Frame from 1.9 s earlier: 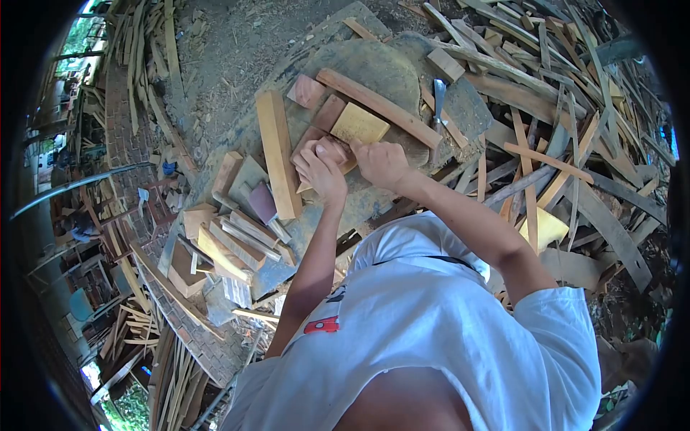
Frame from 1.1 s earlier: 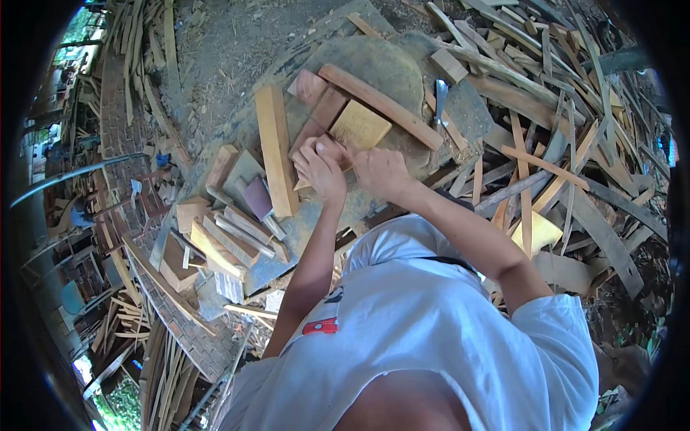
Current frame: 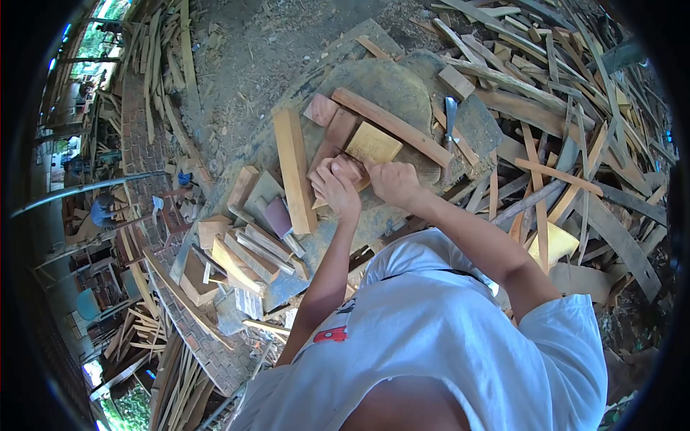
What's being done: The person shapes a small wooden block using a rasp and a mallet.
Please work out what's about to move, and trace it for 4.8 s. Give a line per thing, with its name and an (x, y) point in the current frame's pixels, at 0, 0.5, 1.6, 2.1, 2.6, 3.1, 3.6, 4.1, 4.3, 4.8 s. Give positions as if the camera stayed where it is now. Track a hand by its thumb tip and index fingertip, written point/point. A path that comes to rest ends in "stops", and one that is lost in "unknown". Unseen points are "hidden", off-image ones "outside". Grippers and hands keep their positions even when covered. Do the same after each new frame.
small notched reddish wooden block: (347, 169) (337, 174) (346, 190) (348, 198) (333, 172) (340, 169) stops
long metal rasp with cloth-wrapped handle: (356, 161) (353, 144) (337, 129) (332, 135) (343, 145) (336, 153) (345, 156) (342, 154) (345, 154) (359, 166)
left hand: (335, 165)/(329, 161) (351, 179)/(321, 162) (323, 179)/(336, 164) (319, 175)/(338, 173) (301, 158)/(318, 165) (328, 163)/(324, 166) stops
right hand: (374, 176)/(372, 167) (381, 163)/(380, 159) (362, 175)/(365, 174) (357, 170)/(356, 176) (371, 172)/(382, 171) (367, 175)/(367, 161) (368, 171)/(368, 161) (367, 171)/(365, 160) (369, 172)/(369, 164) (371, 178)/(373, 173)

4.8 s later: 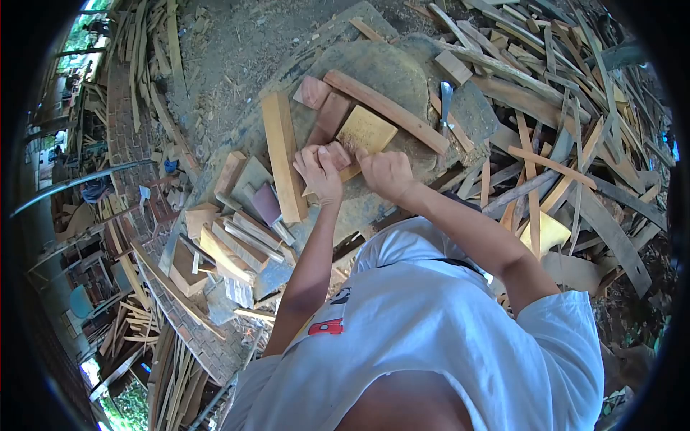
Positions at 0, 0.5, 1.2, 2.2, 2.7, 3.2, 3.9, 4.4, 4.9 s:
small notched reddish wooden block: (335, 156) (336, 161) (321, 214) (341, 157) (342, 157) (345, 153) stops
long metal rasp with cloth-wrapped handle: (351, 152) (351, 125) (353, 124) (349, 140) (349, 152) (356, 150) (351, 142) (353, 141) (348, 134)
left hand: (322, 149)/(319, 150) (351, 172)/(327, 145) (348, 231)/(313, 168) (339, 152)/(333, 141) (335, 151)/(311, 141) (336, 149)/(318, 134) (337, 147)/(332, 144) stops
right hand: (364, 164)/(366, 159) (379, 151)/(385, 148) (387, 152)/(394, 148) (377, 166)/(380, 153) (371, 166)/(371, 159) (372, 161)/(371, 149) (366, 151)/(365, 143) (371, 155)/(373, 148) (370, 151)/(370, 143)

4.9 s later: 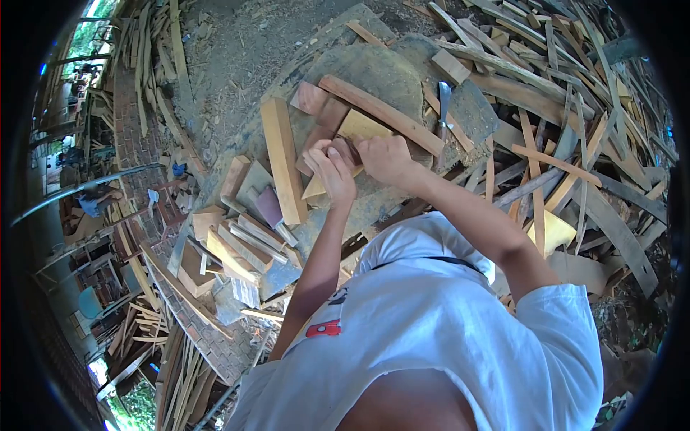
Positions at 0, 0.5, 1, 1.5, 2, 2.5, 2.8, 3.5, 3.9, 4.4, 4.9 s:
small notched reddish wooden block: (341, 152) (340, 152) (343, 160) (339, 175) (351, 192) (337, 171) (329, 153) (335, 152) stops
long metal rasp with cloth-wrapped handle: (343, 138) (347, 141) (345, 112) (335, 125) (331, 130) (346, 127) (333, 131) (348, 145) (349, 146) (355, 154) (351, 153)
left hand: (333, 149)/(328, 145) (333, 149)/(329, 145) (352, 159)/(322, 144) (346, 184)/(319, 155) (348, 188)/(341, 162) (338, 170)/(321, 155) (337, 152)/(314, 144) (331, 144)/(321, 149) stops
right hand: (364, 154)/(365, 146) (363, 154)/(364, 148) (364, 140)/(373, 145) (359, 162)/(359, 156) (349, 170)/(357, 167) (343, 151)/(356, 161) (366, 157)/(370, 149) (366, 162)/(370, 158) (366, 163)/(363, 148) (368, 165)/(370, 159) (369, 166)/(370, 160)

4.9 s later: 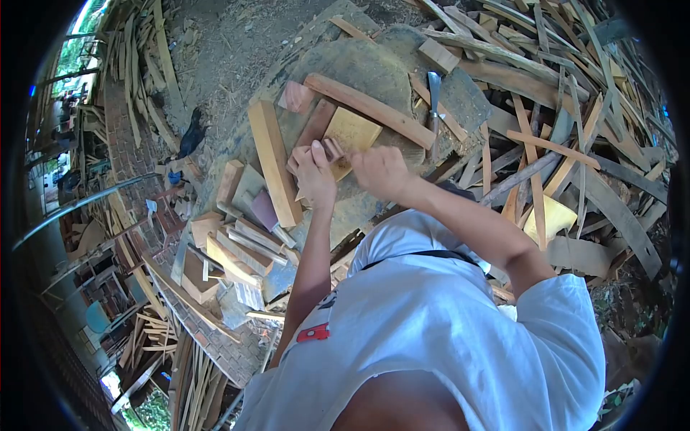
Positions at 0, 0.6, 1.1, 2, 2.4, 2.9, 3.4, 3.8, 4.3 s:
long metal rasp with cloth-wrapped handle: (341, 152) (339, 145) (341, 152) (335, 147) (328, 137) (331, 142) (323, 128) (331, 123) (328, 131)
left hand: (316, 144)/(311, 151) (317, 144)/(311, 151) (319, 145)/(314, 152) (319, 147)/(313, 154) (320, 145)/(313, 153) (320, 143)/(312, 150) (328, 157)/(314, 156) (343, 166)/(305, 153) (347, 154)/(306, 137)
right hand: (359, 164)/(360, 157) (360, 164)/(361, 159) (362, 165)/(363, 162) (357, 161)/(359, 155) (354, 156)/(357, 153) (356, 155)/(358, 151) (357, 152)/(364, 150) (371, 154)/(380, 147) (370, 156)/(369, 146)

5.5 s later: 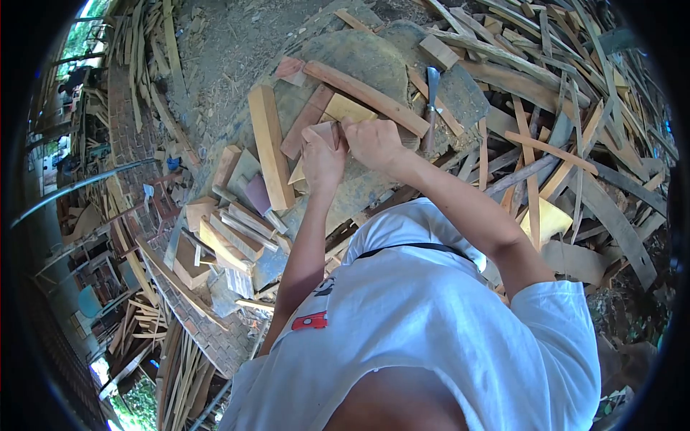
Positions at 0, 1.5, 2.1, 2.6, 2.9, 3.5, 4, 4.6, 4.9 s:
small notched reddish wooden block: (325, 136) (326, 134) (325, 134) (323, 134) (321, 135) (271, 153) (270, 182) (281, 154) (316, 141)
long metal rasp with cloth-wrapped handle: (330, 116) (341, 125) (340, 124) (349, 134) (341, 119) (263, 70) (235, 97) (272, 90) (317, 98)
left hand: (342, 132)/(314, 134) (343, 135)/(314, 132) (343, 135)/(315, 134) (343, 134)/(314, 133) (341, 142)/(314, 136) (270, 173)/(256, 144) (259, 173)/(249, 139) (273, 152)/(260, 137) (314, 135)/(297, 129)
right hand: (352, 136)/(353, 129) (359, 140)/(360, 135) (360, 142)/(361, 135) (361, 142)/(358, 130) (365, 137)/(366, 131) (295, 147)/(294, 122) (284, 167)/(283, 141) (300, 142)/(297, 136) (341, 124)/(354, 119)

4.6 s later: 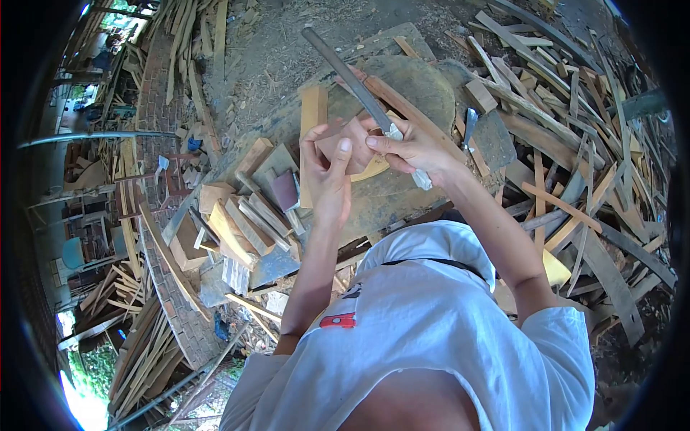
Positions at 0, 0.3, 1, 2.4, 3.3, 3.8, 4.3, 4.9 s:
small notched reddish wooden block: (347, 147) (364, 149) (367, 147) (366, 146) (373, 142) (381, 147) (376, 144) (374, 145)
long metal rasp with cloth-wrapped handle: (355, 86) (378, 109) (380, 137) (381, 137) (366, 100) (371, 114) (376, 126) (384, 134)
left hand: (343, 142)/(329, 126) (366, 143)/(348, 135) (355, 131)/(356, 129) (356, 131)/(353, 127) (370, 147)/(354, 122) (375, 154)/(360, 135) (384, 144)/(350, 126) (383, 140)/(351, 126)
right hand: (371, 139)/(363, 135) (395, 139)/(405, 138) (395, 159)/(397, 157) (393, 151)/(394, 150) (398, 131)/(379, 139) (387, 139)/(389, 143) (401, 157)/(405, 157) (393, 147)/(395, 142)

